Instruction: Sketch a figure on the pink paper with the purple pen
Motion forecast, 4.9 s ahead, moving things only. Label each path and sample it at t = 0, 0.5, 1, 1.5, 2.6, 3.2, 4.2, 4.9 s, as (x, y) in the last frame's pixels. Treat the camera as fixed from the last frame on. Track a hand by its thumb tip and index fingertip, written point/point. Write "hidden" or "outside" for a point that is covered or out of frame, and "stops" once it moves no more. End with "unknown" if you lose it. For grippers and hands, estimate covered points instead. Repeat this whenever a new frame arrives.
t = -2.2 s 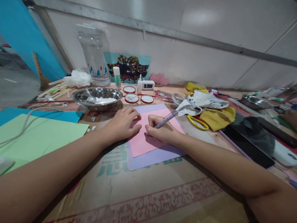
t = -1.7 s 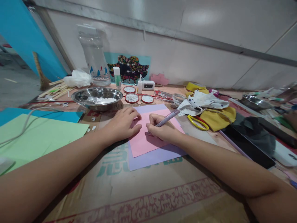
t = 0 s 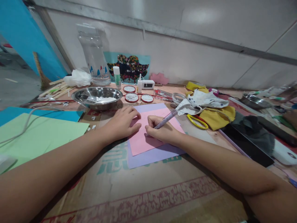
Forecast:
purple pen: (163, 122) (184, 102) (176, 110) (174, 111) (165, 140) (161, 137) (158, 119) (164, 120)
left hand: (140, 124)/(139, 120) (141, 123)/(139, 120) (141, 127)/(142, 121) (138, 140)/(145, 123) (140, 144)/(145, 122) (139, 143)/(144, 123) (140, 145)/(146, 120) (140, 145)/(144, 118)
right hand: (144, 129)/(153, 128) (160, 98)/(164, 104) (170, 104)/(170, 103) (171, 103)/(169, 103) (148, 138)/(144, 137) (146, 133)/(144, 132) (157, 104)/(147, 115) (145, 122)/(153, 123)

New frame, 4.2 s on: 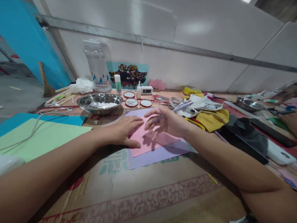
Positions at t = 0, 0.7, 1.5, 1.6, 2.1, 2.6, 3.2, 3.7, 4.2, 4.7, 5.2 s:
purple pen: (155, 121) (161, 123) (160, 123) (160, 123) (160, 123) (160, 123) (161, 123) (160, 124) (161, 124) (161, 124) (163, 124)
right hand: (154, 108)/(146, 119) (144, 125)/(151, 126) (145, 127)/(151, 126) (146, 127)/(151, 126) (146, 128)/(151, 126) (145, 129)/(151, 127) (146, 129)/(151, 127) (146, 129)/(151, 128) (146, 130)/(152, 129) stops

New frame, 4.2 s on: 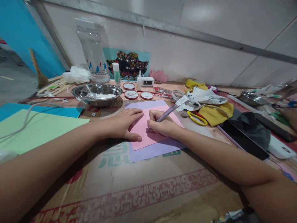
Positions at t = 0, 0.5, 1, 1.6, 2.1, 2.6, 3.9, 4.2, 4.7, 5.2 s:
purple pen: (163, 117) (163, 117) (166, 117) (166, 116) (177, 110) (166, 118) (164, 120) (164, 120) (164, 120) (171, 116)
right hand: (148, 123)/(154, 123) (148, 123)/(154, 123) (149, 123)/(156, 122) (150, 121)/(157, 120) (152, 109)/(161, 111) (147, 122)/(155, 122) (145, 124)/(154, 124) (145, 125)/(154, 125) (145, 125)/(153, 125) (149, 118)/(158, 121)

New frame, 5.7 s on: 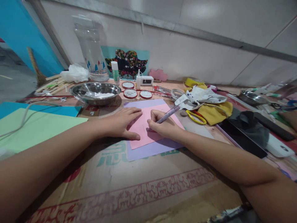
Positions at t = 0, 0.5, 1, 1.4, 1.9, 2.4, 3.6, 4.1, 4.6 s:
purple pen: (164, 117) (164, 117) (163, 120) (162, 119) (163, 119) (164, 118) (164, 120) (189, 93) hidden
pink paper sheet: (150, 130) (150, 130) (150, 130) (150, 130) (150, 130) (150, 130) (150, 130) (155, 124) (165, 121)
left hand: (139, 139)/(142, 114) (139, 139)/(142, 114) (139, 139)/(142, 114) (139, 139)/(142, 114) (139, 139)/(142, 114) (139, 139)/(142, 113) (138, 138)/(141, 114) (138, 119)/(135, 107) (134, 107)/(139, 105)
right hand: (147, 122)/(155, 123) (146, 123)/(154, 123) (143, 124)/(153, 124) (145, 125)/(153, 125) (147, 127)/(153, 126) (147, 123)/(155, 123) (145, 127)/(153, 126) (169, 89)/(176, 96) unknown

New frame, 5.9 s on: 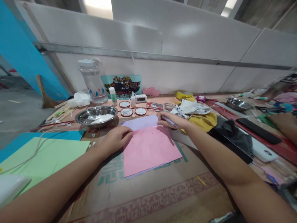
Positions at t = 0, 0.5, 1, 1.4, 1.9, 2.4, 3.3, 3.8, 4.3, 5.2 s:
purple pen: (168, 121) (187, 125) (160, 133) (160, 132) (162, 137) (164, 133) (164, 128) (161, 137) (158, 139) (156, 136)
pink paper sheet: (149, 149) (149, 150) (148, 159) (148, 159) (150, 154) (148, 144) (146, 147) (152, 156) (154, 160) (154, 161)
left hand: (133, 133)/(132, 136) (133, 134)/(132, 137) (135, 140)/(130, 145) (136, 140)/(131, 144) (137, 137)/(134, 140) (133, 129)/(127, 135) (130, 131)/(132, 124) (137, 139)/(128, 143) (140, 141)/(132, 145) (139, 141)/(131, 144)
right hand: (156, 122)/(161, 121) (157, 122)/(158, 125) (141, 138)/(148, 136) (140, 135)/(148, 135) (145, 132)/(144, 132) (152, 127)/(151, 126) (153, 128)/(152, 126) (150, 133)/(148, 133) (140, 144)/(146, 141) (139, 144)/(147, 142)

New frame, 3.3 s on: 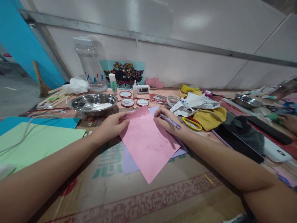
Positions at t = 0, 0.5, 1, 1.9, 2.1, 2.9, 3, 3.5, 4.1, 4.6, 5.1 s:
purple pen: (169, 121) (165, 130) (163, 132) (160, 129) (160, 129) (160, 128) (160, 128) (160, 128) (161, 126) (175, 118) (174, 119)
pink paper sheet: (148, 140) (155, 150) (157, 155) (157, 155) (157, 155) (157, 155) (157, 155) (157, 155) (158, 155) (156, 137) (159, 140)
left hand: (131, 121)/(134, 115) (139, 131)/(128, 135) (142, 134)/(133, 137) (140, 134)/(132, 137) (140, 134)/(131, 137) (140, 134)/(131, 136) (140, 134)/(131, 136) (140, 134)/(131, 136) (140, 134)/(131, 136) (136, 126)/(130, 130) (136, 127)/(127, 132)
right hand: (156, 120)/(155, 118) (153, 126)/(150, 126) (142, 137)/(149, 133) (141, 136)/(150, 135) (141, 136)/(149, 134) (143, 136)/(151, 135) (144, 136)/(152, 135) (142, 135)/(151, 135) (146, 137)/(154, 135) (157, 108)/(154, 111) (158, 108)/(160, 112)

